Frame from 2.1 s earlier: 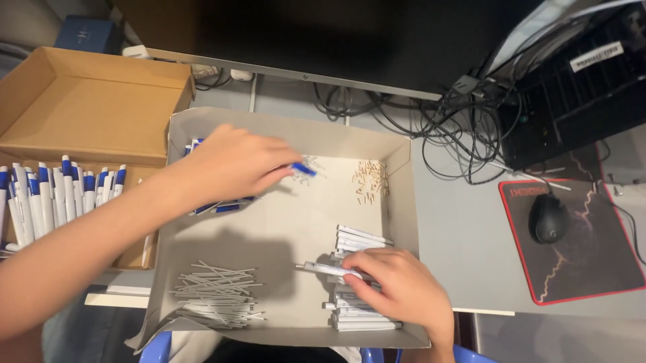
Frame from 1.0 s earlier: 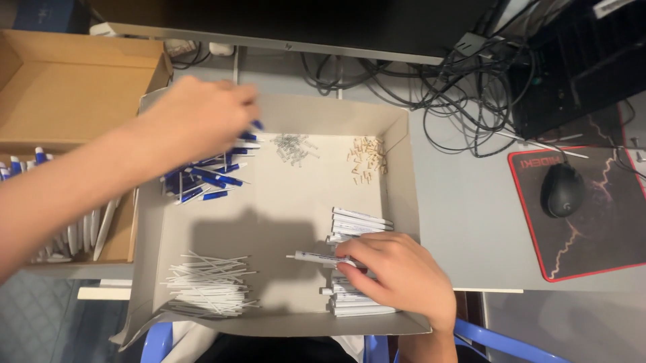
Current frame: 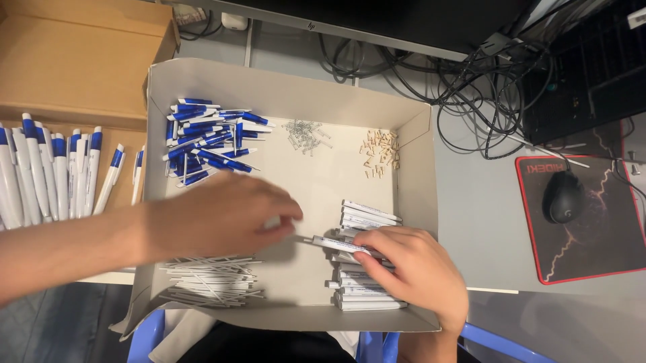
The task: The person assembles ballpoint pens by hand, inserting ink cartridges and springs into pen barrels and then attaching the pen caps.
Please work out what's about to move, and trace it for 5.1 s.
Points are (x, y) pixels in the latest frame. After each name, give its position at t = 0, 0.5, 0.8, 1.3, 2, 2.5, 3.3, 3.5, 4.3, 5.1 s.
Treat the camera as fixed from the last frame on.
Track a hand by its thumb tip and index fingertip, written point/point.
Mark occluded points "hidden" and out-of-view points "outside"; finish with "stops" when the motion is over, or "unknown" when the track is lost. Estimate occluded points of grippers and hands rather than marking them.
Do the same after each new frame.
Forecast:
thin white ink cartridge: (307, 240) (307, 242) (304, 239) (302, 238) (303, 239) (304, 239) (303, 232) (296, 229) (233, 225) (226, 249)
left hand: (289, 223)/(290, 229) (296, 238)/(296, 249) (289, 235)/(292, 243) (285, 233)/(288, 242) (289, 237)/(289, 247) (291, 238)/(290, 246) (285, 227)/(282, 235) (267, 220)/(265, 231) (186, 212)/(181, 229) (167, 244)/(167, 265)

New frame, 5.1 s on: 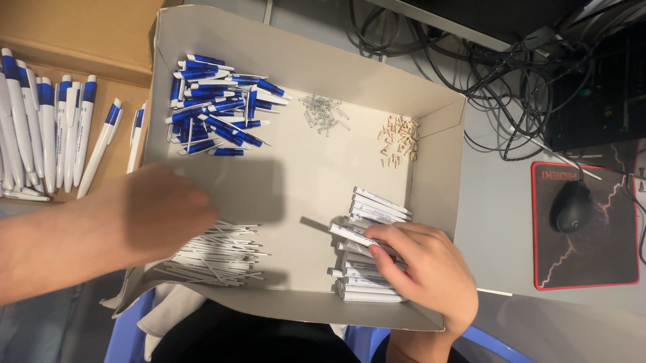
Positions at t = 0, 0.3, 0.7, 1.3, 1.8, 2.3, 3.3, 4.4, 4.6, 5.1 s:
white pen barrel: (358, 238) (354, 236) (354, 241) (354, 240) (352, 241) (354, 240) (355, 240) (374, 262) stops
left hand: (173, 214)/(172, 236) (311, 225)/(318, 226) (317, 220)/(325, 238) (324, 228)/(325, 232) (316, 225)/(319, 235) (315, 228)/(315, 242) (315, 221)/(312, 238) (293, 109)/(284, 108) (296, 106)/(284, 107) (296, 102)/(287, 102)
right hand: (376, 246)/(370, 237) (373, 244)/(364, 236) (372, 245)/(362, 240) (371, 246)/(362, 237) (371, 247)/(362, 237) (370, 247)/(361, 238) (373, 247)/(364, 238) (389, 299)/(386, 287) (389, 302)/(387, 291) (388, 302)/(383, 284)

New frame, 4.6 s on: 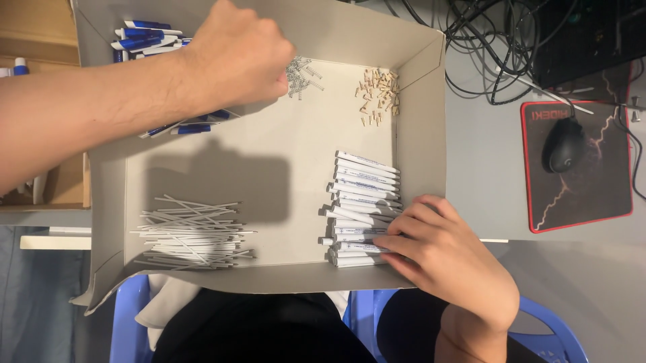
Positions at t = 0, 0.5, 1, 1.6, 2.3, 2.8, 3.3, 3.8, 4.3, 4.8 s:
white pen barrel: (52, 127) (52, 127) (52, 127) (52, 127) (52, 127) (52, 127) (52, 127) (17, 152) (295, 261) (342, 201)
blue pen cap with white clip: (63, 98) (63, 98) (63, 98) (63, 98) (63, 98) (63, 98) (63, 91) (45, 60) (247, 156) (294, 160)
left hand: (264, 68)/(252, 71) (264, 63)/(254, 65) (268, 62)/(257, 62) (262, 58)/(258, 64) (233, 58)/(255, 46) (24, 94)/(36, 67) (49, 112)/(47, 103) (51, 88)/(35, 47) (263, 197)/(258, 167) (309, 185)/(302, 168)
right hand: (381, 253)/(378, 243) (379, 253)/(373, 237) (380, 253)/(374, 238) (381, 251)/(376, 238) (387, 249)/(380, 237) (381, 248)/(375, 236) (381, 239)/(374, 230) (387, 231)/(380, 229) (383, 246)/(373, 191) (368, 228)/(364, 211)

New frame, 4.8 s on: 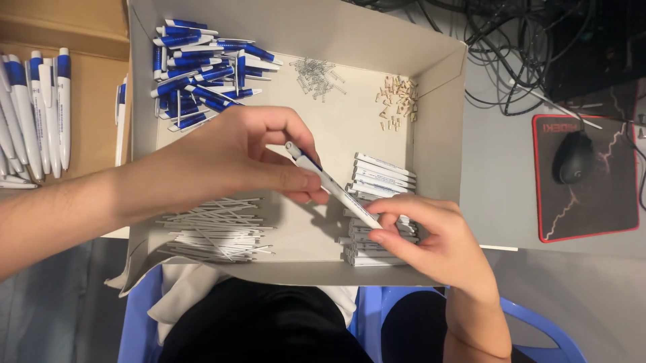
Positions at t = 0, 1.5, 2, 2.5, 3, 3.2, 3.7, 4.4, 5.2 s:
blue pen cap with white clip: (304, 159) (300, 201) (302, 207) hidden hidden hidden (301, 213) (289, 199) (288, 204)
left hand: (318, 185)/(311, 168) (306, 209)/(319, 205) (308, 218)/(318, 215) (310, 206)/(305, 251) (305, 205)/(300, 250) (304, 203)/(299, 249) (306, 201)/(299, 250) (284, 207)/(293, 189) (285, 213)/(299, 192)
right hand: (372, 231)/(368, 214) (401, 209)/(385, 226) (399, 204)/(402, 234) (393, 205)/(384, 222) (386, 210)/(380, 211) (382, 214)/(379, 209) (384, 211)/(381, 223) (375, 204)/(371, 214) (369, 215)/(354, 207)

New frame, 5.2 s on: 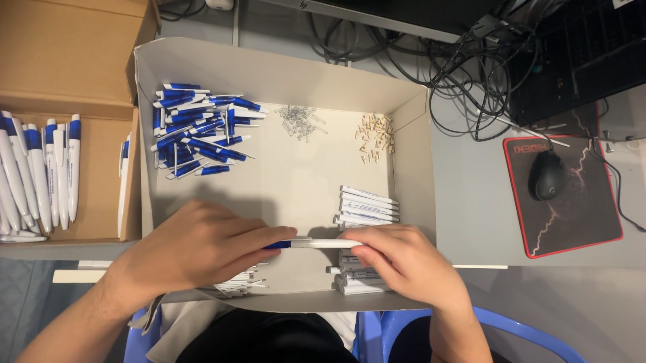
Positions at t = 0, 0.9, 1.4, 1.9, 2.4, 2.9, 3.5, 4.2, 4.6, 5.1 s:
right hand: (358, 248)/(345, 241) (354, 252)/(342, 242) (350, 254)/(344, 243) (353, 251)/(343, 242) (350, 254)/(349, 244) (352, 253)/(353, 248) (357, 248)/(349, 246) (355, 250)/(343, 243) (350, 255)/(357, 248) (352, 257)/(338, 247)

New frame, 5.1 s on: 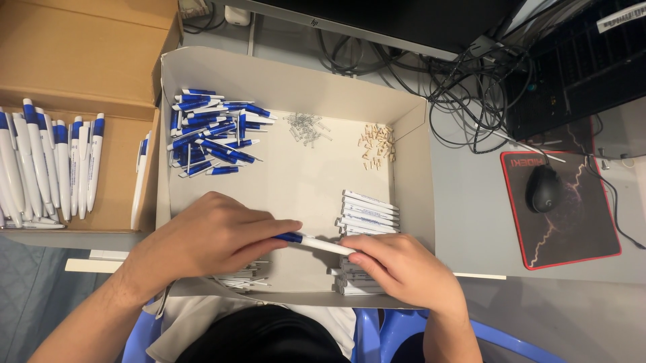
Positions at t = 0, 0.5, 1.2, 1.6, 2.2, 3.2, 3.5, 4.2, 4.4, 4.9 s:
white pen barrel: (334, 247) (338, 243) (336, 251) (331, 264) (331, 270) (337, 268) (334, 265) (342, 251) (348, 243) (352, 242)
blue pen cap with white clip: (290, 237) (285, 218) (266, 217) (249, 192) (383, 130) (330, 120) (244, 98) (213, 88) (212, 89) (209, 91)
left hand: (284, 245)/(298, 226) (266, 215)/(290, 208) (247, 215)/(271, 198) (234, 195)/(254, 182) (371, 130)/(369, 126) (291, 107)/(299, 108) (219, 97)/(198, 93) (151, 74)/(154, 92) (210, 90)/(180, 103) (306, 221)/(289, 223)
right hand: (355, 256)/(342, 247) (358, 254)/(351, 249) (357, 259)/(350, 255) (352, 270)/(348, 266) (355, 273)/(355, 270) (359, 270)/(361, 271) (355, 268)/(355, 267) (363, 256)/(357, 252) (370, 251)/(360, 245) (369, 255)/(364, 247)

